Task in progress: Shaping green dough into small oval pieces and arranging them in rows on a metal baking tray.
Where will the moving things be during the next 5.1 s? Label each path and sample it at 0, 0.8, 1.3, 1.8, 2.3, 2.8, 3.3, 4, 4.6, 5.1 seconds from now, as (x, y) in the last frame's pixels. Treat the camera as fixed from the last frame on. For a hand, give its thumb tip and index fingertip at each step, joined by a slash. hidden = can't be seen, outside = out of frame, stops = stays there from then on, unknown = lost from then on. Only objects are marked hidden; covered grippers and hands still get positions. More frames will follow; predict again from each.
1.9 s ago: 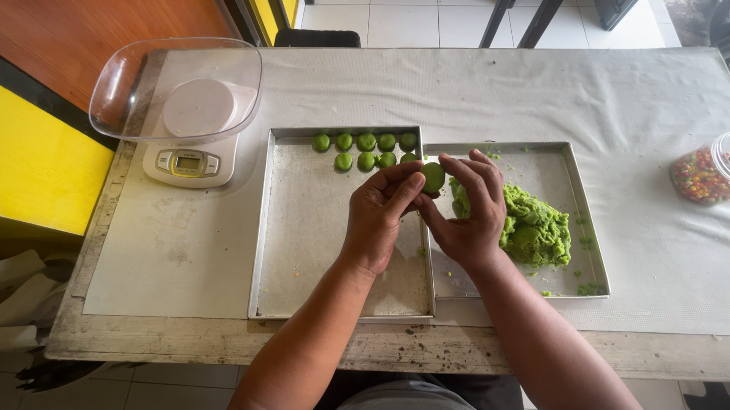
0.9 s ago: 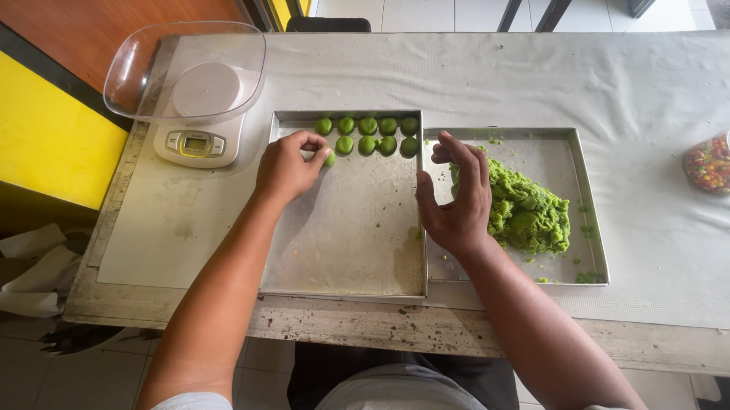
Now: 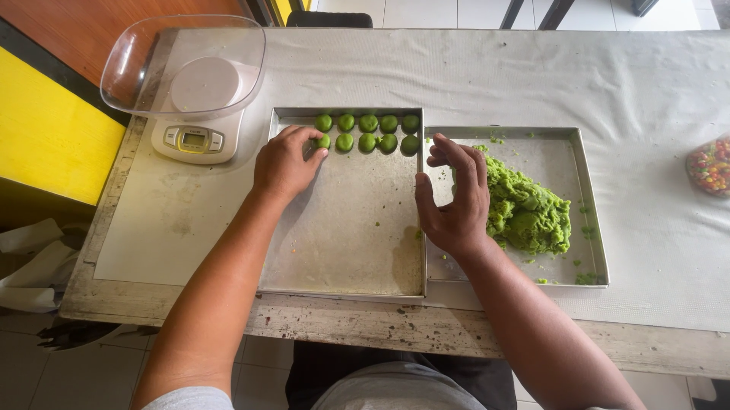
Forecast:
green dough piece: hidden hidden hidden hidden hidden hidden hidden (579, 252) (532, 212) (491, 176)
left hand: (320, 153)/(320, 139) (373, 150)/(375, 141) (378, 144)/(372, 141) (411, 172)/(412, 175) (397, 220)/(403, 211) (411, 196)/(416, 188) (414, 192)/(416, 181) (421, 198)/(423, 184) (424, 210)/(426, 194) (424, 199)/(427, 164)
right hand: (425, 172)/(440, 136) (427, 172)/(440, 136) (415, 177)/(415, 148) (410, 179)/(399, 170) (537, 219)/(526, 205) (542, 256)/(542, 214) (563, 233)/(563, 216) (568, 264)/(567, 245) outside (489, 177)/(486, 147)

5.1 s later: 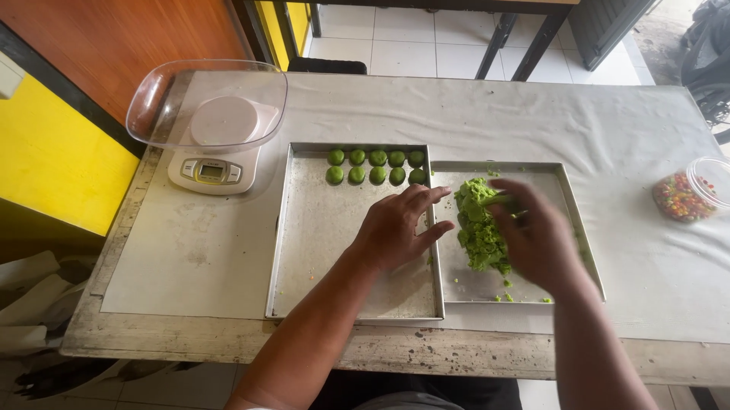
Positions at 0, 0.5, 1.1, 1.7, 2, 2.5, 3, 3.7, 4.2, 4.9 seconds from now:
green dough piece: (502, 203) (452, 193) (484, 188) (489, 190) (496, 193) hidden hidden hidden (400, 217) (400, 209)
left hand: (446, 223)/(446, 192) (434, 203)/(433, 195) (479, 204)/(472, 191) (466, 201)/(463, 193) (477, 207)/(479, 203) (388, 162)/(434, 150) (358, 171)/(399, 152) (358, 169)/(415, 145) (320, 168)/(370, 127) (354, 167)/(392, 149)
right hand: (500, 203)/(496, 177) (443, 200)/(435, 185) (482, 190)/(468, 176) (480, 190)/(475, 178) (481, 184)/(484, 180) (417, 229)/(405, 209) (415, 251)/(388, 196) (429, 239)/(400, 197) (435, 263)/(395, 234) (417, 226)/(401, 192)

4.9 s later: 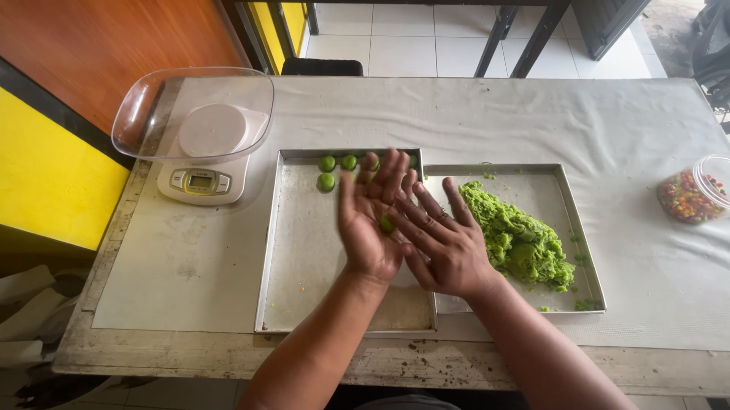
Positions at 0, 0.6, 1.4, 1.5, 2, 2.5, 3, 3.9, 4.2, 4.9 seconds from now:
green dough piece: (387, 223) (400, 221) (416, 219) (409, 216) (396, 209) (388, 204) (401, 198) hidden hidden hidden
left hand: (338, 180)/(378, 160) (447, 201)/(442, 207) (426, 188)/(424, 190) (416, 185)/(413, 183) (391, 185)/(388, 177) (372, 181)/(389, 176) (388, 181)/(394, 179) (345, 179)/(380, 158) (342, 182)/(381, 162) (417, 188)/(431, 174)
right hand: (405, 241)/(386, 206) (495, 232)/(491, 210) (503, 224)/(506, 216) (505, 227)/(505, 217) (472, 193)/(469, 184) (395, 211)/(386, 194) (407, 211)/(402, 204) (395, 235)/(376, 197) (379, 274)/(357, 225) (431, 198)/(436, 154)

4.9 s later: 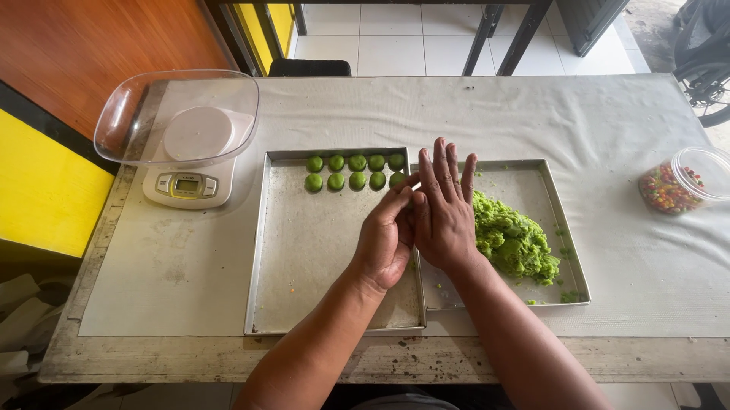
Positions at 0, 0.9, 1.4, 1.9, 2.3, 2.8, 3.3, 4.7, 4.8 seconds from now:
green dough piece: hidden hidden (367, 202) hidden hidden hidden hidden (364, 224) hidden
left hand: (403, 186)/(417, 172) (337, 181)/(358, 149) (314, 178)/(354, 147) (334, 181)/(379, 152) (336, 180)/(383, 152) (326, 187)/(377, 151) (317, 187)/(368, 150) (311, 190)/(362, 156) (311, 189)/(363, 155)
right hand: (416, 195)/(419, 151) (386, 238)/(369, 203) (388, 234)/(366, 195) (382, 260)/(357, 215) (383, 266)/(357, 223) (393, 249)/(367, 205) (404, 265)/(372, 225) (386, 264)/(360, 219) (387, 264)/(356, 225)

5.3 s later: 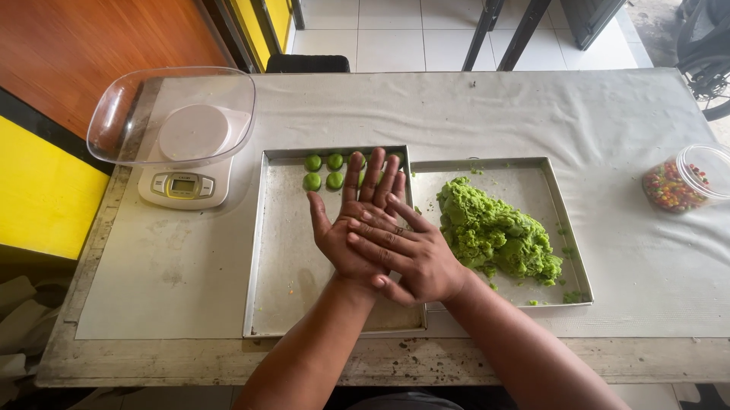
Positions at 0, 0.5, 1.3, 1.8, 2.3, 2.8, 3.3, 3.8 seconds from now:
green dough piece: hidden hidden (373, 237) (369, 241) (364, 238) (364, 239) (408, 212) (423, 193)
left hand: (306, 194)/(357, 152) (312, 193)/(356, 157) (307, 193)/(358, 149) (307, 191)/(359, 148) (297, 188)/(352, 142) (303, 185)/(360, 142) (364, 180)/(401, 164) (416, 194)/(418, 182)
right hand: (377, 283)/(348, 239) (383, 270)/(353, 226) (384, 247)/(371, 225) (377, 258)/(365, 228) (382, 273)/(355, 235) (379, 264)/(357, 225) (400, 227)/(415, 200) (414, 207)/(439, 175)

